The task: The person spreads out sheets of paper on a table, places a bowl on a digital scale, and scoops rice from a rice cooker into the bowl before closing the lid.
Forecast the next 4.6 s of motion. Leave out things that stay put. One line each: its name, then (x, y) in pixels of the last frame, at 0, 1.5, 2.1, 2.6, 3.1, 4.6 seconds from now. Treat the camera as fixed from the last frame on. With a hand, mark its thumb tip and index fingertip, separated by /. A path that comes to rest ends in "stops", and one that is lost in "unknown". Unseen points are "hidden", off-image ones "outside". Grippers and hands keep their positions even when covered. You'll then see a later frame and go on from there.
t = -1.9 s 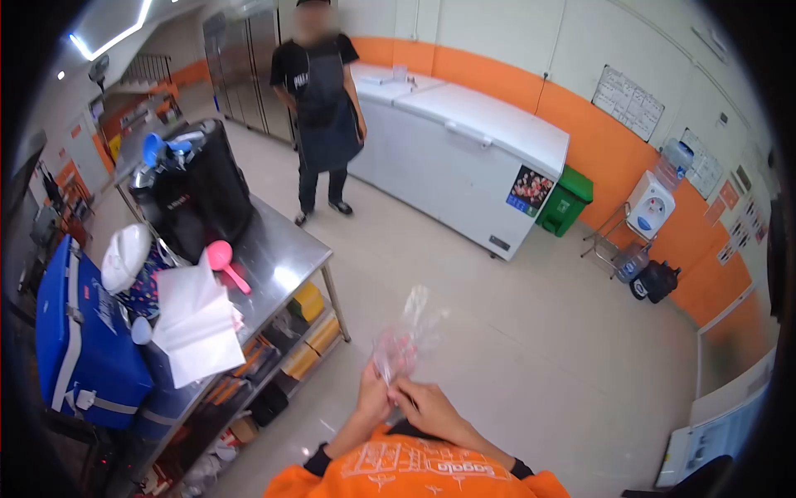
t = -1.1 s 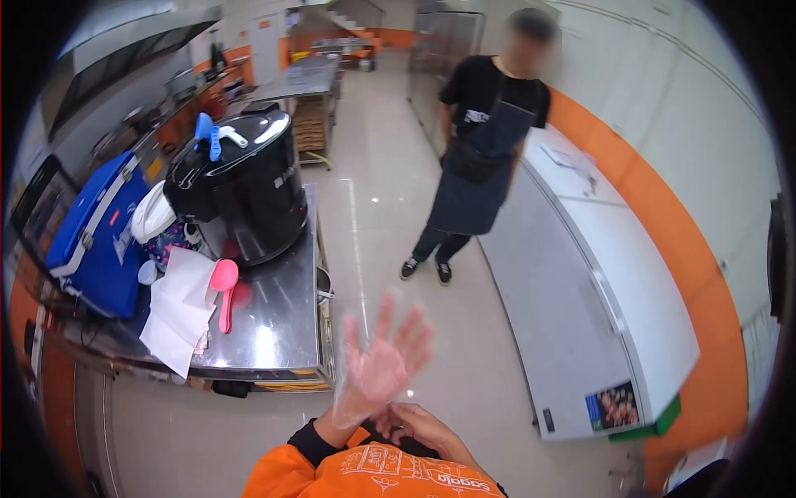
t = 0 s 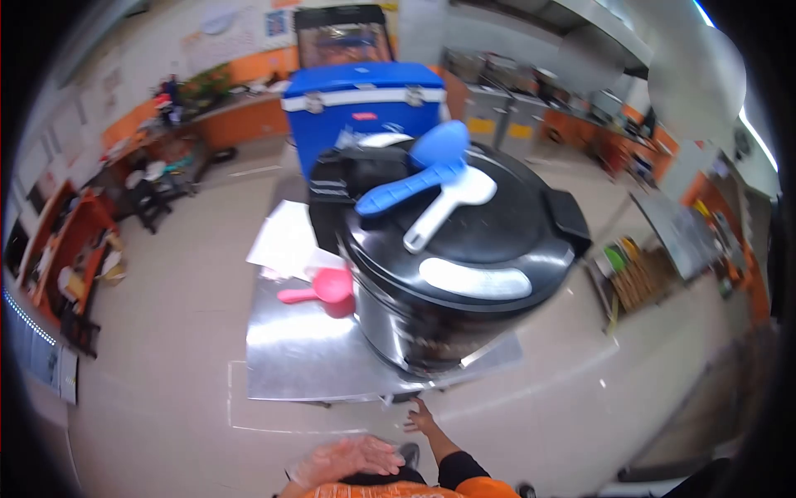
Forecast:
steel mixing bowl: (403, 396) (187, 338) (186, 247) (244, 190) (280, 181) (273, 176)
white textured rice paddle: hidden (169, 335) (178, 240) (234, 184) (274, 176) (279, 178)
white paper sheets: (292, 242) (292, 242) (306, 237) (305, 234) (294, 221) (292, 220)
left hand: (347, 437)/(390, 449) (150, 338)/(162, 331) (162, 249)/(176, 250) (218, 182)/(230, 190) (257, 174)/(265, 182) (243, 172)/(248, 164)
right hand: (407, 413)/(411, 399) (180, 314)/(192, 314) (313, 255)/(324, 257) (320, 242)/(327, 236) (277, 246)/(285, 240) (281, 244)/(290, 239)

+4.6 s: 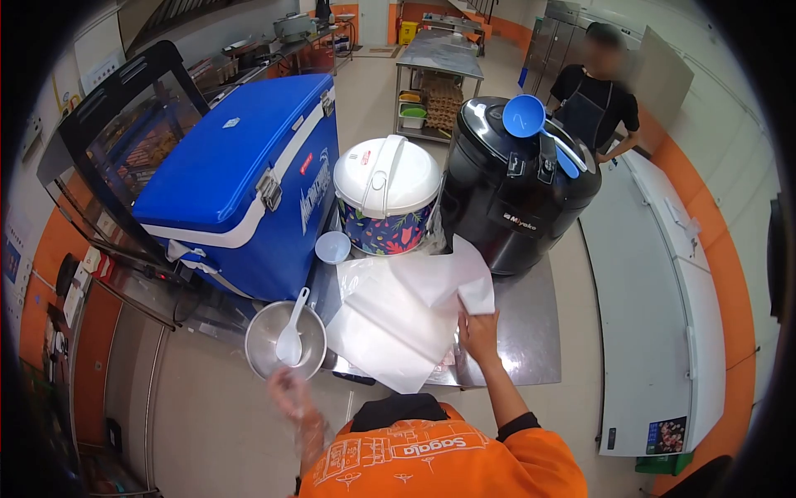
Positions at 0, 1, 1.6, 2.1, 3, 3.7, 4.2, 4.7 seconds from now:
steel mixing bowl: (285, 341) (285, 341) (285, 341) (285, 341) (285, 341) (380, 320) (462, 312) (535, 301)
white textured rice paddle: (292, 334) (292, 334) (292, 334) (292, 334) (292, 334) (379, 311) (464, 310) (540, 304)
white paper sheets: (405, 312) (398, 317) (390, 325) (390, 328) (393, 318) (376, 319) stops
left hand: (301, 378)/(281, 367) (398, 346)/(402, 337) (378, 380)/(371, 370) (347, 375)/(350, 369) (371, 349)/(364, 346) (369, 358)/(370, 366) (369, 365)/(364, 372) (358, 355)/(384, 349)
right hand: (461, 317)/(460, 304) (447, 337)/(451, 337) (425, 371)/(420, 368) (430, 380)/(423, 380) (439, 328)/(445, 330) (412, 324)/(412, 301) (498, 311)/(497, 309) (538, 332)/(558, 318)

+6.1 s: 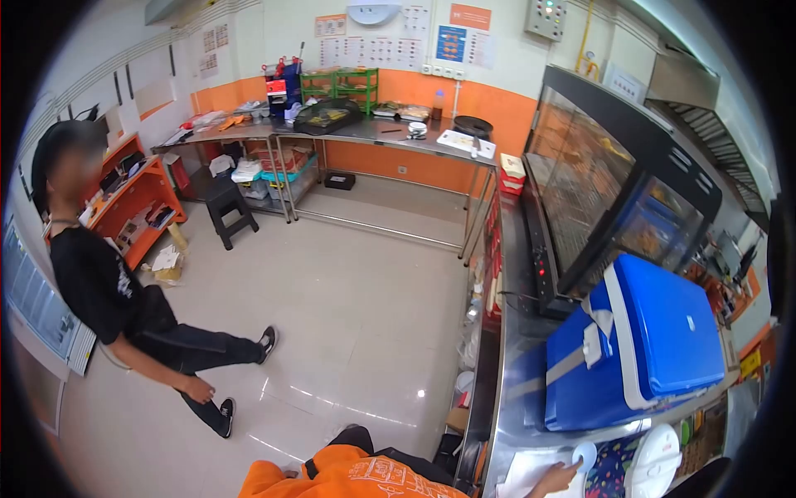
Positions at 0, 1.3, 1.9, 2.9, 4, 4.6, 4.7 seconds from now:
white digital scale: (417, 131) (417, 131) (417, 131) (340, 115) (224, 455) outside hidden
left hand: (296, 457)/(292, 461) (315, 238)/(311, 245) (332, 191)/(327, 197) (326, 191)/(320, 203) (389, 414)/(377, 396) outside outside
right hand: (566, 467)/(582, 460) (380, 156)/(378, 154) (415, 124)/(416, 122) (342, 112)/(340, 109) (222, 456)/(216, 479) unknown

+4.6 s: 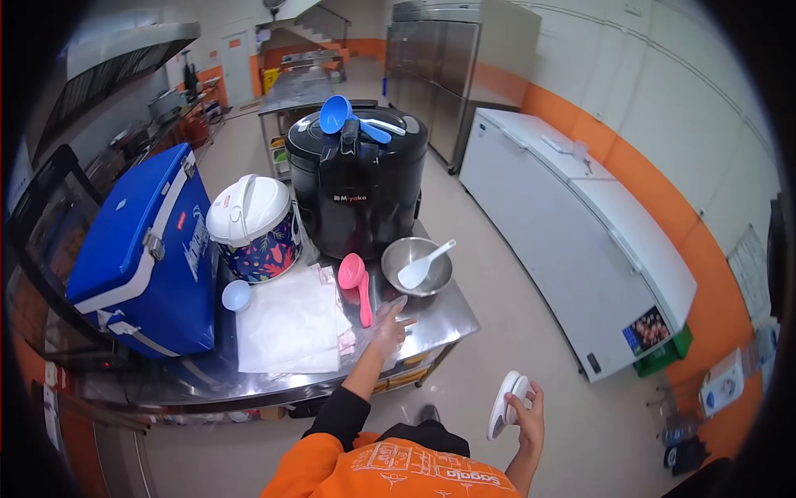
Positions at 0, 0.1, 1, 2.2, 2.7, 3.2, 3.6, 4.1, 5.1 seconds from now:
steel mixing bowl: (417, 266) (416, 266) (299, 414) (413, 264) stops
white textured rice paddle: (423, 265) (424, 263) (299, 399) (422, 260) (424, 261) (424, 261) (424, 261) (448, 241) (449, 420)
white digital scale: (507, 403) (513, 367) (418, 285) (430, 298) stops
left hand: (403, 303)/(402, 302) (408, 292)/(402, 291) (329, 442)/(328, 445) (405, 289)/(404, 294) (385, 293)/(396, 301) (380, 333)/(383, 338) (421, 341)/(424, 347) (455, 372)/(450, 373) (475, 377)/(476, 376)
right hand: (508, 395)/(533, 381) (511, 361)/(532, 349) (433, 301)/(427, 265) (439, 310)/(435, 283) (445, 299)/(445, 291) (469, 281)/(467, 286) (485, 275)/(482, 278) (498, 254)/(496, 259) (472, 299)/(463, 297)

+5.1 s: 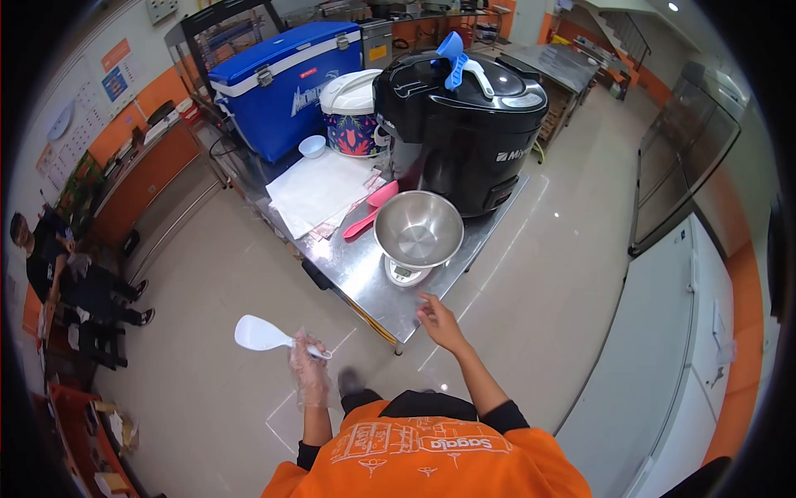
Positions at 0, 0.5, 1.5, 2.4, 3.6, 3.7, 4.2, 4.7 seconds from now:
white textured rice paddle: (274, 336) (268, 312) (355, 277) (303, 302) (345, 189) (334, 182) (313, 134) (320, 85)
white plastic rice spoon: (478, 75) (478, 75) (478, 75) (445, 28) (321, 190) (346, 179) (339, 128) (349, 91)
left hand: (298, 332)/(307, 338) (302, 295)/(311, 298) (401, 284)/(380, 297) (335, 269)/(343, 274) (352, 196)/(334, 207) (358, 198)/(338, 199) (355, 145)/(340, 156) (358, 86)/(348, 96)
right hand: (421, 312)/(420, 303) (543, 287)/(540, 291) (525, 67)/(519, 66) (483, 81)/(481, 57) (467, 64)/(474, 55) (469, 73)/(470, 59) (486, 70)/(486, 61) (489, 69)/(492, 61)

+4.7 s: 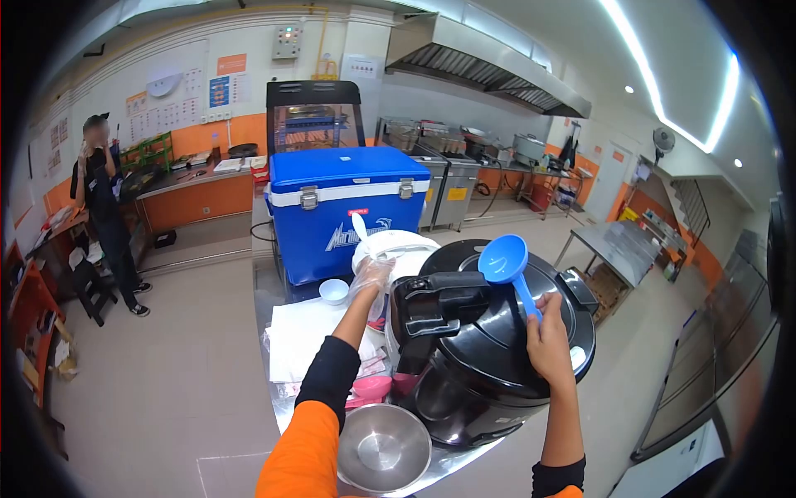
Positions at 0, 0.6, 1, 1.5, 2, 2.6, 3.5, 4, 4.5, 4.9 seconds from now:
white textured rice paddle: (362, 234) (298, 369) (200, 466) outside outside (308, 479) (424, 464) (317, 461) (240, 485) (228, 492)
blue plastic scoop: (509, 268) (281, 327) (197, 447) outside (246, 486) (322, 445) (489, 446) (517, 286) (458, 307) (452, 334)
black rice cooker lid: (504, 317) (504, 317) (503, 316) (543, 301) (616, 224) (628, 240) (635, 245) stops
left hand: (393, 260)/(381, 265) (346, 366)/(345, 351) (231, 457)/(235, 452) outside outside (372, 477)/(364, 470) (471, 481)/(458, 466) (365, 475)/(375, 473) (284, 493)/(286, 488) (270, 496)/(273, 493)
right hand: (536, 316)/(544, 306) (356, 418)/(360, 401) (415, 283)/(440, 284) (497, 190)/(496, 215) (627, 166)/(619, 148) (647, 243)/(645, 237) (504, 482)/(488, 453) (555, 298)/(557, 282) (481, 307)/(479, 307) (483, 332)/(482, 328)

